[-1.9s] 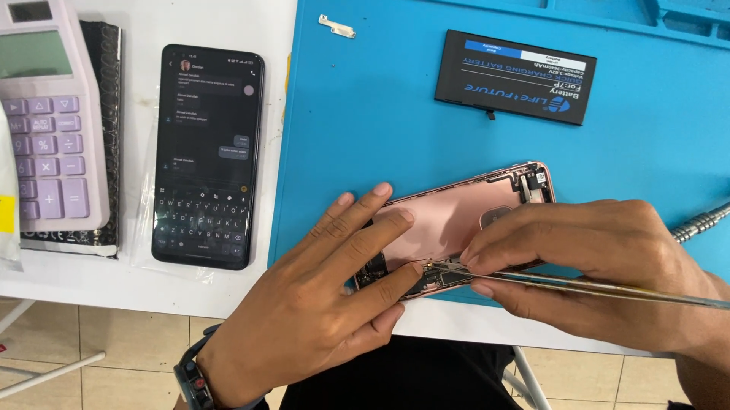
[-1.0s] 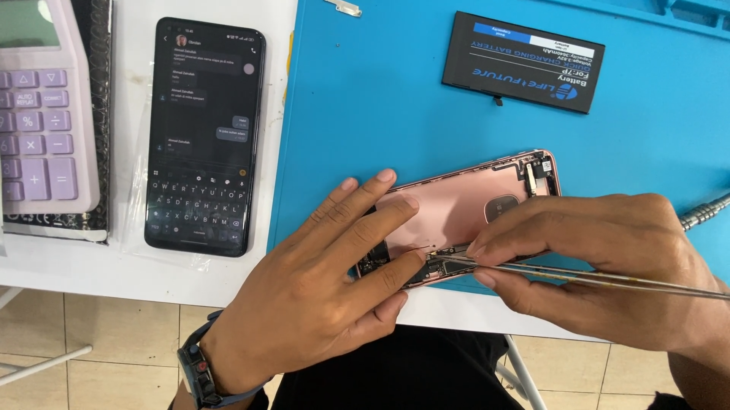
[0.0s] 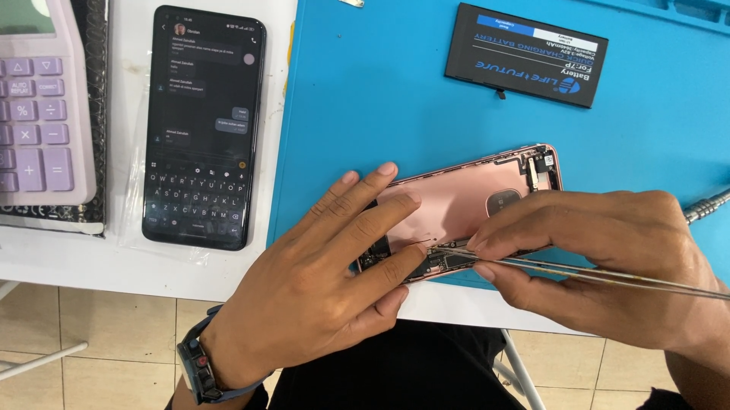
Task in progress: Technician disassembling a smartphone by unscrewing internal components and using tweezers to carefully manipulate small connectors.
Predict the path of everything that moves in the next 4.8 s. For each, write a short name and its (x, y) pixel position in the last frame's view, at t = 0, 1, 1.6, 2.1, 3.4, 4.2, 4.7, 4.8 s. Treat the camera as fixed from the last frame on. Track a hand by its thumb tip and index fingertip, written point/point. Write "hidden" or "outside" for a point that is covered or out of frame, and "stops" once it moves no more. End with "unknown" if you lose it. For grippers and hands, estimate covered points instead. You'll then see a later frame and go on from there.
metal tweezers with yellow grip: (587, 274) (566, 342) (560, 338) (565, 340) (550, 338) stops
left hand: (407, 272)/(417, 250) (418, 243)/(418, 250) (415, 239)/(402, 252) (423, 229)/(410, 248) (422, 237)/(408, 257) (425, 239)/(417, 249) (424, 236)/(419, 252) (429, 239)/(420, 253)
right hand: (481, 277)/(486, 254) (475, 287)/(497, 292) (471, 282)/(493, 284) (476, 286)/(500, 288) (467, 284)/(491, 295) (463, 281)/(484, 297) (473, 278)/(496, 291) (473, 275)/(495, 291)

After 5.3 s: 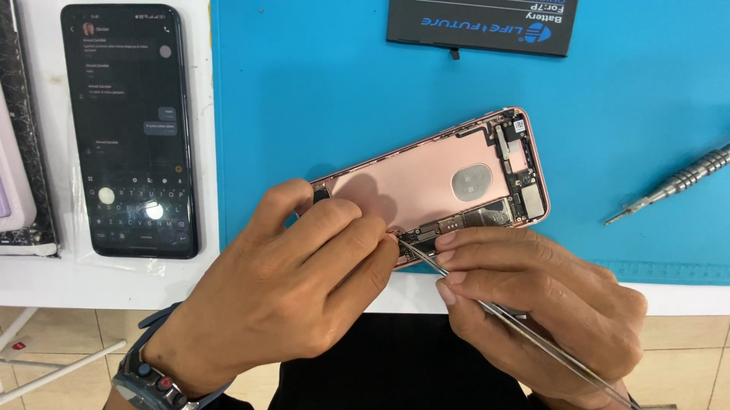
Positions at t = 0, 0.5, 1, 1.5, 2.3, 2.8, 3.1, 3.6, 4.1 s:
metal tweezers with yellow grip: (525, 331) (521, 330) (538, 325) (537, 333) (532, 328) stops
right hand: (435, 271)/(450, 282) (434, 275)/(448, 285) (446, 259)/(462, 275) (436, 266)/(449, 280) (436, 262)/(453, 279) (437, 264)/(456, 278) stops

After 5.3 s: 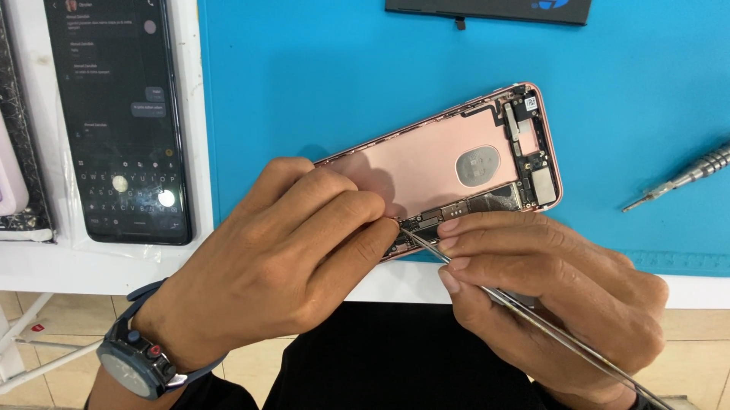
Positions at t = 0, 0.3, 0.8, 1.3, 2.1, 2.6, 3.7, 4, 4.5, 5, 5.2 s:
metal tweezers with yellow grip: (540, 323) (540, 322) (542, 324) (537, 324) (525, 318) (514, 311) (507, 311) (509, 312) (512, 314) (520, 322) (559, 317)
left hand: (385, 214)/(385, 221) (374, 210)/(386, 217) (387, 215)/(393, 219) (378, 233)/(380, 239) (371, 199)/(384, 211) (373, 203)/(376, 219) (372, 201)/(377, 219) (374, 204)/(378, 218) (371, 213)/(380, 232) stops
right hand: (435, 257)/(455, 267) (435, 252)/(451, 268) (439, 255)/(456, 267) (438, 270)/(454, 274) (431, 271)/(448, 273) (431, 276)/(441, 268) (455, 277)/(466, 269) (440, 280)/(451, 271) (436, 276)/(445, 272) (426, 257)/(443, 267) (451, 262)/(474, 265)

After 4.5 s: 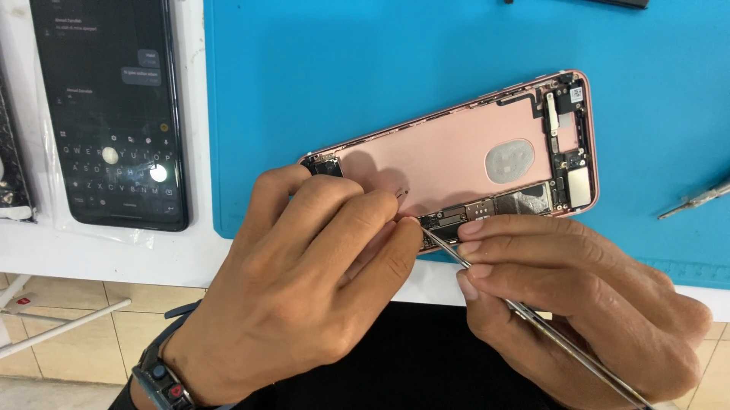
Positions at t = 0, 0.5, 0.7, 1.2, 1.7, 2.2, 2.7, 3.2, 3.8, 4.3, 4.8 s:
opened pink smartphone housing: (452, 167) (452, 167) (452, 167) (452, 167) (466, 182) (501, 206) (450, 322) outside outside outside outside
metal tweezers with yellow grip: (547, 330) (559, 341) (604, 338) (639, 343) (688, 353) outside outside outside outside outside outside
left hand: (392, 208)/(401, 229) (397, 215)/(407, 221) (396, 211)/(402, 224) (397, 265)/(411, 224) (419, 318)/(408, 205) (454, 293)/(373, 152) outside/(419, 331) outside outside outside outside
right hand: (460, 281)/(471, 278) (452, 260)/(470, 273) (478, 267)/(506, 272) (500, 271)/(542, 282) (536, 287)/(593, 277) outside (531, 384)/(544, 340) outside outside outside outside

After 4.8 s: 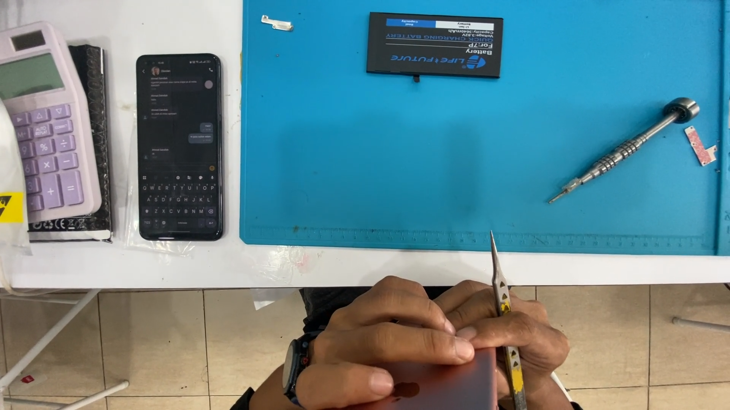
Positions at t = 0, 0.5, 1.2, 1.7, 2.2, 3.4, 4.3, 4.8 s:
opened pink smartphone housing: (411, 385) (405, 380) (370, 344) (375, 263) (377, 259) (387, 258) (371, 275) (372, 298)
metal tweezers with yellow grip: (508, 336) (502, 329) (493, 322) (485, 315) (484, 318) (503, 296) (491, 308) (495, 308)
left hand: (405, 355)/(447, 347) (388, 401)/(381, 374) (408, 341)/(347, 319) (384, 293)/(308, 206) (389, 317)/(374, 267) (421, 317)/(408, 294) (412, 314)/(375, 306) (420, 328)/(400, 335)
right hand: (554, 402)/(464, 347) (473, 372)/(454, 328) (458, 354)/(452, 300) (426, 330)/(458, 263) (430, 349)/(456, 262) (435, 303)/(475, 259) (435, 322)/(461, 273) (443, 320)/(462, 290)

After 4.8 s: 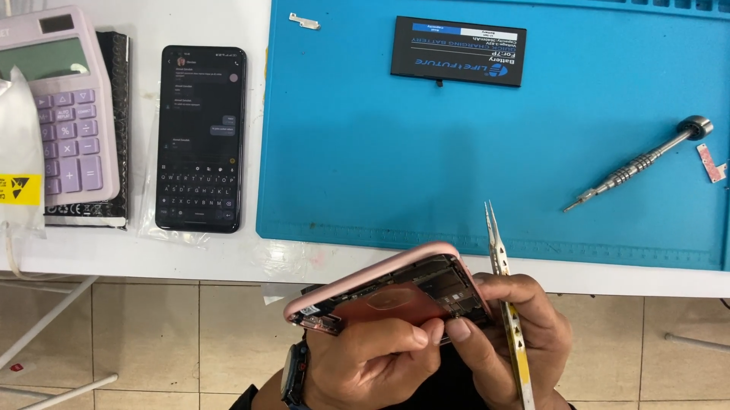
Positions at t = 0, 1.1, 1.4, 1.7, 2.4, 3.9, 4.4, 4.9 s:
opened pink smartphone housing: (390, 298) (396, 338) (402, 326) (399, 324) (366, 305) (375, 337) (385, 344) (392, 324)
metal tweezers with yellow grip: (510, 313) (510, 315) (508, 314) (508, 315) (509, 328) (505, 327) stops
left hand: (442, 329)/(424, 334) (443, 344)/(428, 353) (440, 331)/(427, 339) (440, 333)/(423, 335) (426, 324)/(381, 330) (431, 349)/(402, 351) (433, 348)/(410, 347) (433, 332)/(413, 343)
right hand: (458, 323)/(476, 295) (463, 331)/(480, 311) (460, 330)/(469, 315) (461, 329)/(466, 313) (440, 332)/(454, 314) (451, 334)/(463, 318) (454, 336)/(463, 315) (457, 330)/(468, 305)

